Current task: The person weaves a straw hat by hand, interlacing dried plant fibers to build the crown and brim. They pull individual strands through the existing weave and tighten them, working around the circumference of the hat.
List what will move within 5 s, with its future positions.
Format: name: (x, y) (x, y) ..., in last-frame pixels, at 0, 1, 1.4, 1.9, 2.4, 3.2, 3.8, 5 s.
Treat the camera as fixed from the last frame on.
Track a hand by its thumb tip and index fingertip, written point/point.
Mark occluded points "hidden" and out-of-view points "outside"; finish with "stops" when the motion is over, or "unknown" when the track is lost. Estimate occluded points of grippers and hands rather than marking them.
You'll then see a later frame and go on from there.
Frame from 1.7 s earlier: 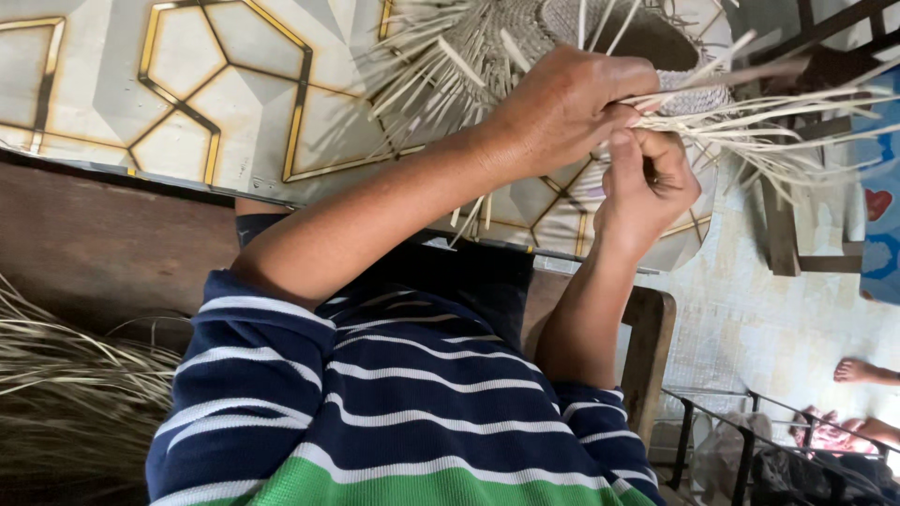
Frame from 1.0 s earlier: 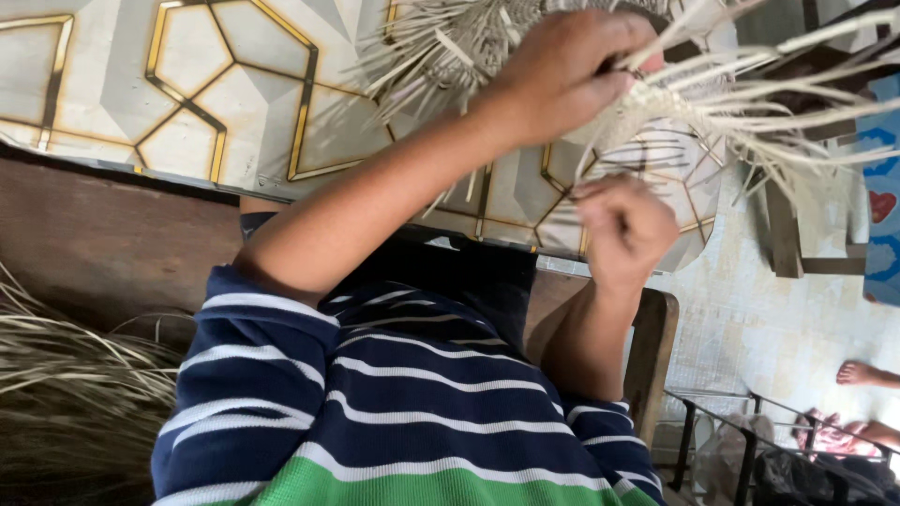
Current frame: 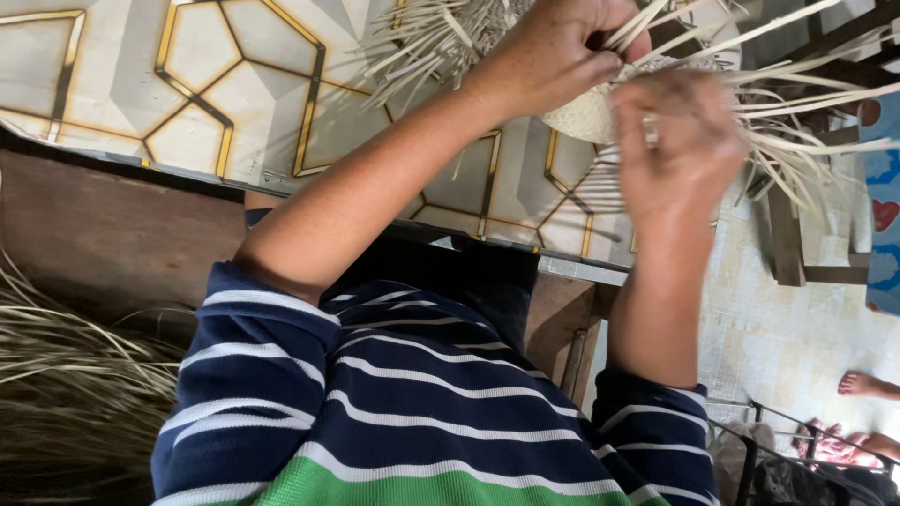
left hand: (612, 60)/(625, 68) (643, 77)/(631, 76) (635, 72)/(623, 76) (637, 81)/(613, 85) (626, 60)/(591, 60) (601, 75)/(609, 69) (605, 61)/(612, 71) (621, 55)/(603, 57)
right hand: (626, 85)/(629, 91) (676, 75)/(678, 78) (665, 55)/(684, 61) (644, 50)/(662, 68) (739, 85)/(728, 80) (688, 56)/(663, 68) (663, 37)/(645, 58) (663, 65)/(630, 65)

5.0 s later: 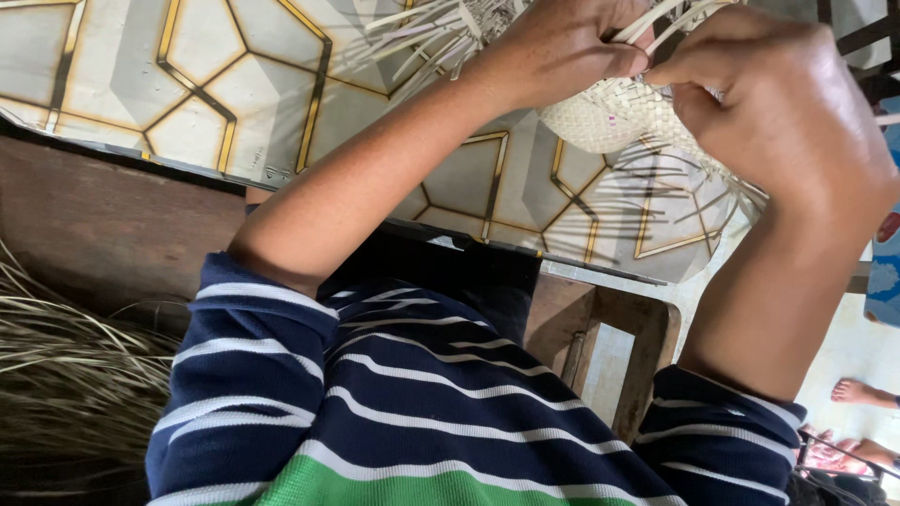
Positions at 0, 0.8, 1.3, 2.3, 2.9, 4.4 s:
woven straw hat: (619, 82) (618, 86) (621, 89) (639, 76) (627, 67) (619, 60)
left hand: (637, 65)/(619, 65) (639, 81)/(621, 80) (650, 79)/(617, 74) (611, 40)/(630, 45) (602, 115)/(615, 96) (601, 90)/(603, 66)
right hand: (680, 76)/(646, 75) (644, 97)/(647, 90) (640, 101)/(650, 81) (640, 74)/(648, 58) (637, 74)/(643, 70) (632, 78)/(640, 70)

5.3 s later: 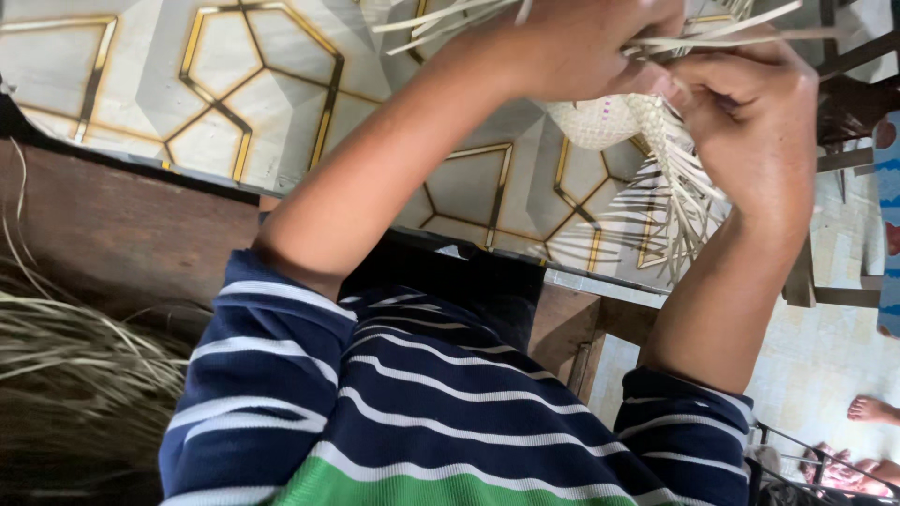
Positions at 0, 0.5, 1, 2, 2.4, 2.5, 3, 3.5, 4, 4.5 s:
woven straw hat: (619, 96) (633, 86) (637, 79) (593, 145) (597, 148) (576, 152) (566, 149) (564, 149) (577, 154) (579, 154)
small lilac weaving tool: (726, 101) hidden hidden hidden (592, 237) (563, 215) (520, 162) stops
left hand: (663, 82)/(649, 42) (660, 49)/(654, 48) (648, 81)/(640, 60) (467, 199)/(479, 187) (479, 207)/(490, 192) (478, 204)/(496, 189) (479, 199)/(478, 195) (446, 181)/(445, 163) (325, 232)/(342, 224) (468, 192)/(456, 190)
right hand: (656, 75)/(665, 69) (709, 71)/(677, 53) (872, 50)/(897, 0) (445, 277)/(456, 241) (537, 209)/(541, 191) (496, 200)/(524, 156) (478, 156)/(478, 152) (480, 137)/(490, 126) (489, 137)/(495, 135) (491, 144)/(494, 150)

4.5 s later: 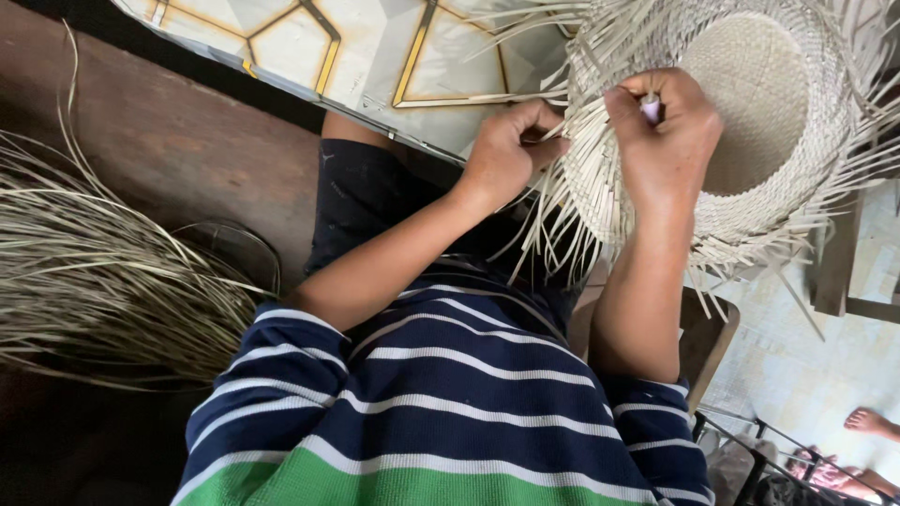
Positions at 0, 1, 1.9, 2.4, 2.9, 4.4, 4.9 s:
woven straw hat: (720, 112) (691, 95) (722, 112) (727, 141) (723, 145) (711, 144) (703, 154)
small lilac weaving tool: (651, 107) hidden (574, 221) (592, 353) hidden (543, 261) (537, 256)
left hand: (569, 143)/(559, 139) (562, 110)/(579, 103) (557, 133)/(557, 137) (601, 192)/(595, 196) (611, 185)/(608, 180) (575, 206)/(577, 195) (569, 200)/(563, 194)
right hand: (615, 91)/(620, 97) (581, 90)/(554, 104) (579, 205)/(571, 172) (552, 303)/(541, 283) (582, 242)/(581, 206) (597, 212)/(572, 231) (576, 213)/(550, 246)

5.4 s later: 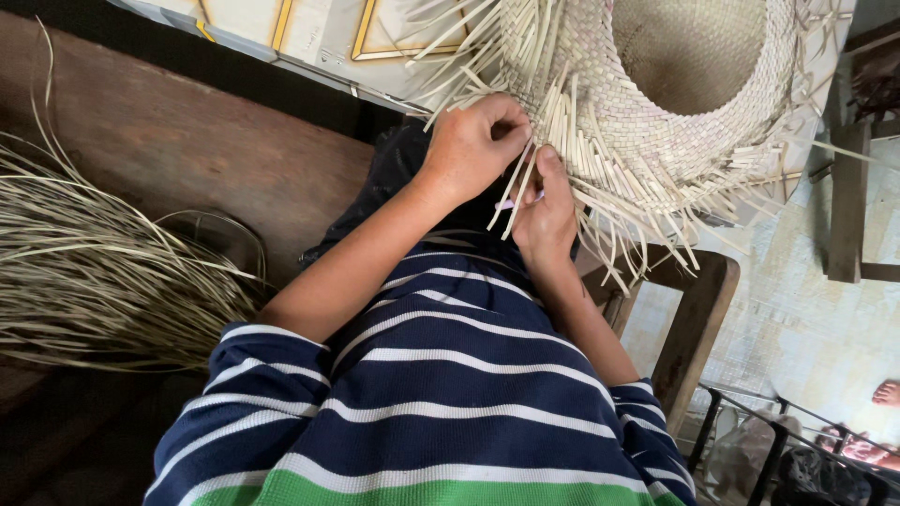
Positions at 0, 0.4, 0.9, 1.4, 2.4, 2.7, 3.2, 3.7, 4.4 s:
woven straw hat: (672, 67) (673, 64) (662, 50) (651, 48) (654, 44) (668, 54) (649, 55) (648, 58) (642, 56)
small lilac weaving tool: (515, 202) (509, 208) (547, 149) (598, 68) (622, 78) (629, 81) hidden hidden (608, 129)
left hand: (526, 131)/(525, 124) (528, 139)/(526, 133) (540, 128)/(525, 127) (551, 126)/(539, 127) (493, 43)/(506, 110) (540, 99)/(535, 110) (547, 127)/(541, 115) (542, 158)/(538, 121) (544, 145)/(540, 114)
right hand: (546, 154)/(525, 169) (553, 150)/(525, 172) (600, 307)/(583, 299) (564, 91)/(564, 92) (555, 82)/(559, 81) (578, 60)/(582, 61) (640, 151)/(648, 153) (586, 168)/(595, 165) (551, 110)/(555, 108)

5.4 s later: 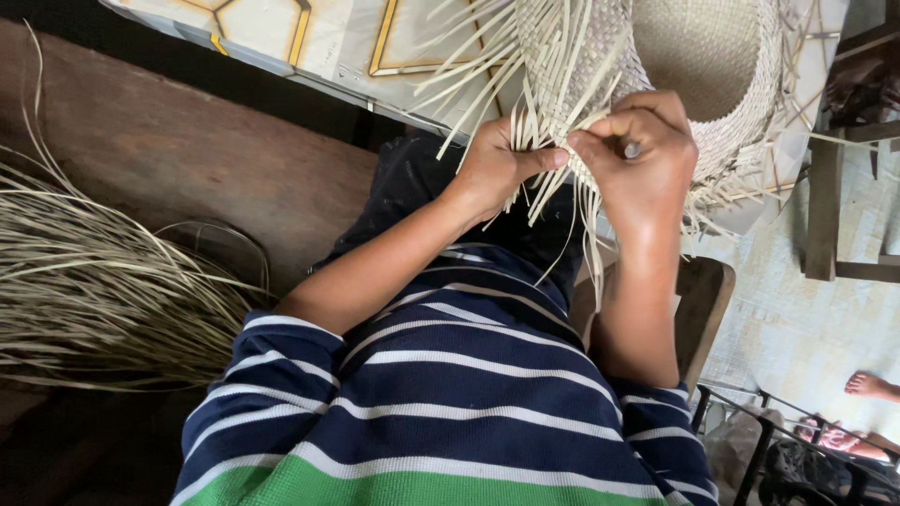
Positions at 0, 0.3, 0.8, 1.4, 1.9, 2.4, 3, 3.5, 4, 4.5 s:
woven straw hat: (675, 77) (676, 78) (673, 70) (672, 68) (670, 61) (668, 62) (688, 64) (698, 72) (688, 69) (680, 76)
small lilac weaving tool: (631, 149) (632, 150) (630, 128) (622, 125) (624, 137) (648, 212) (628, 208) hidden hidden hidden
left hand: (569, 156)/(567, 133) (561, 140)/(558, 141) (562, 160)/(556, 143) (554, 146)/(554, 129) (527, 80)/(533, 91) (505, 88)/(509, 104) (551, 119)/(551, 116) (568, 142)/(575, 134) (548, 144)/(559, 142) (546, 141)/(552, 141)
right hand: (572, 130)/(591, 131) (582, 130)/(584, 132) (594, 114)/(592, 118) (591, 118)/(593, 115) (582, 123)/(582, 109) (615, 186)/(617, 180) (615, 187)/(612, 183) (598, 119)/(591, 102) (575, 113)/(572, 115) (566, 113)/(564, 115)

